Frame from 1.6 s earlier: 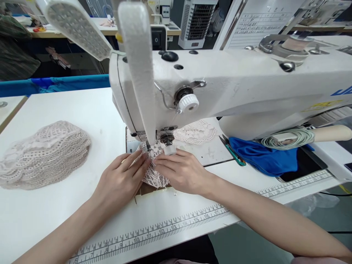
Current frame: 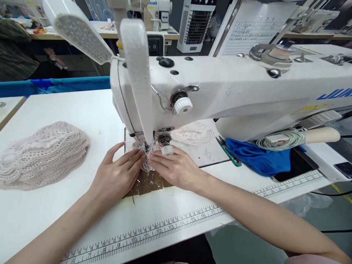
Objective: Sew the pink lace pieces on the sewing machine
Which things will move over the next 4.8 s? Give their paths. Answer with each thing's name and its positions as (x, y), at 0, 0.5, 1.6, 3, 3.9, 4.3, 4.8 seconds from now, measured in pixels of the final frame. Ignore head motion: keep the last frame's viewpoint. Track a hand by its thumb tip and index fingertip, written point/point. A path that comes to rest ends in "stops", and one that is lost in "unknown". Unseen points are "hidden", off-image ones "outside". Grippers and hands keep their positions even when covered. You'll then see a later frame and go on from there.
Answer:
pink lace piece: (146, 153) (143, 149) (140, 144) (132, 182) (138, 194) (139, 194) (140, 192)
left hand: (139, 166)/(148, 158) (141, 171)/(149, 164) (142, 166)/(147, 157) (141, 173)/(137, 167) (130, 170)/(141, 162) (147, 173)/(142, 171) (138, 174)/(130, 186)
right hand: (157, 162)/(152, 162) (157, 165)/(152, 165) (161, 161)/(151, 158) (157, 160)/(152, 158) (151, 177)/(149, 171) (152, 169)/(152, 166) (152, 173)/(149, 170)

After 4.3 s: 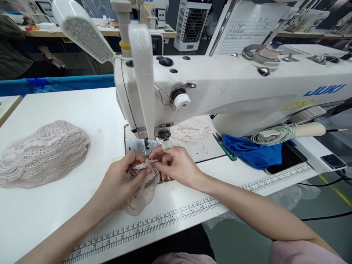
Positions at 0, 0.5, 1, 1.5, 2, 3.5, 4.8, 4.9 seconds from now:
pink lace piece: (141, 188) (142, 186) (140, 187) (139, 194) (139, 182) (128, 161) (135, 156) (136, 154)
left hand: (148, 168)/(143, 167) (139, 169)/(133, 180) (141, 170)/(133, 181) (142, 178)/(155, 176) (143, 168)/(141, 155) (147, 165)/(152, 153) (129, 174)/(138, 173) (126, 165)/(137, 167)
right hand: (153, 164)/(152, 162) (153, 168)/(150, 165) (150, 170)/(147, 170) (157, 184)/(158, 190) (151, 159)/(152, 165) (160, 157)/(152, 152) (156, 159)/(152, 163) (154, 157)/(151, 160)

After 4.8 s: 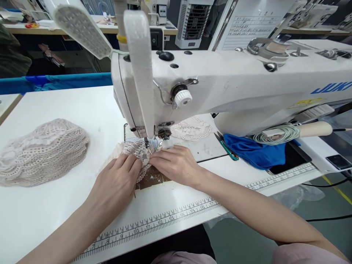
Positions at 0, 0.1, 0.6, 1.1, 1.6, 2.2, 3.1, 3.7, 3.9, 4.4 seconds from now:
pink lace piece: (135, 155) (135, 153) (140, 148) (137, 150) (133, 152) (128, 145) (127, 143) (127, 140) (128, 139) (139, 169)
left hand: (129, 173)/(138, 173) (126, 164)/(137, 166) (145, 152)/(142, 163) (145, 166)/(145, 166) (144, 167)/(151, 160) (142, 161)/(150, 151) (144, 165)/(150, 154) (142, 160)/(148, 148) (142, 160)/(148, 148) (132, 159)/(131, 158)
right hand: (156, 158)/(152, 162) (154, 157)/(151, 159) (153, 148)/(153, 150) (160, 158)/(158, 163) (160, 157)/(158, 163) (161, 152)/(157, 157) (153, 160)/(151, 152) (152, 158)/(152, 151) (153, 157)/(152, 151) (152, 162)/(148, 158)

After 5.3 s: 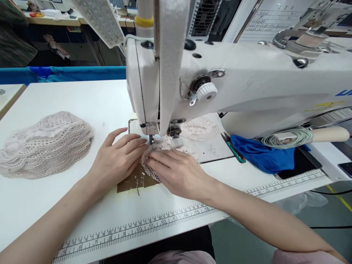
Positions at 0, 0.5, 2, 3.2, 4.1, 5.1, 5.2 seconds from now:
pink lace piece: (162, 157) (161, 157) (165, 151) (168, 144) (166, 141) stops
left hand: (140, 152)/(147, 147) (142, 156)/(154, 151) (141, 160)/(156, 152) (145, 163)/(155, 157) (142, 159)/(153, 150) (144, 156)/(152, 147) (144, 156)/(152, 147)
right hand: (159, 163)/(158, 162) (165, 154)/(158, 147) (159, 153)/(156, 139) (163, 162)/(158, 160) (168, 157)/(158, 154) stops

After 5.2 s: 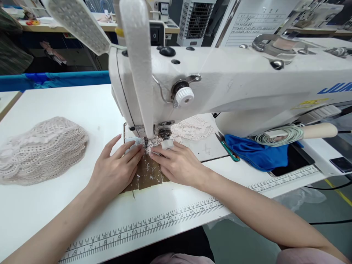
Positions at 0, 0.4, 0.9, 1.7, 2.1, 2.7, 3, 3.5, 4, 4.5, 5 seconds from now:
pink lace piece: (159, 142) (159, 141) (158, 142) (136, 182) (107, 192) (52, 236) outside (36, 153) (40, 147) stops
pink lace piece: (194, 128) (194, 128) (194, 128) (194, 128) (194, 128) (194, 128) (194, 128) (194, 128) (192, 129) (163, 178) (160, 195)
left hand: (138, 159)/(146, 149) (136, 156)/(144, 146) (136, 153)/(143, 144) (123, 160)/(127, 171) (75, 252)/(92, 238) (24, 235)/(44, 225) outside (10, 132)/(19, 127) (99, 180)/(110, 167) (150, 168)/(139, 164) (146, 171)/(135, 175)
right hand: (162, 159)/(151, 155) (161, 158)/(151, 153) (160, 155)/(151, 150) (150, 184)/(142, 162) (121, 187)/(118, 190) (60, 221)/(43, 236) outside (73, 142)/(69, 127) (179, 144)/(172, 141) (149, 214)/(151, 219) (155, 166)/(153, 171)

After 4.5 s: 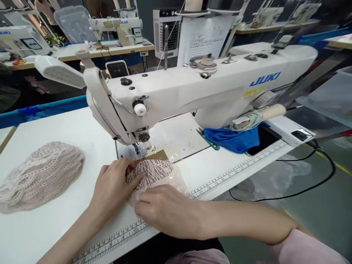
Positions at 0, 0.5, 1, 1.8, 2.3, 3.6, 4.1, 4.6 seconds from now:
pink lace piece: (157, 178) (155, 193) (151, 194) (152, 197) (148, 210) (153, 178) (153, 176) (153, 172)
left hand: (142, 171)/(132, 170) (138, 174)/(129, 179) (130, 176)/(128, 178) (132, 180)/(134, 174) (141, 185)/(143, 193) (142, 169)/(141, 157) stops
right hand: (145, 209)/(147, 214) (145, 167)/(144, 172) (145, 170)/(139, 172) (146, 175)/(147, 182) (142, 182)/(145, 185) (145, 157)/(146, 155) stops

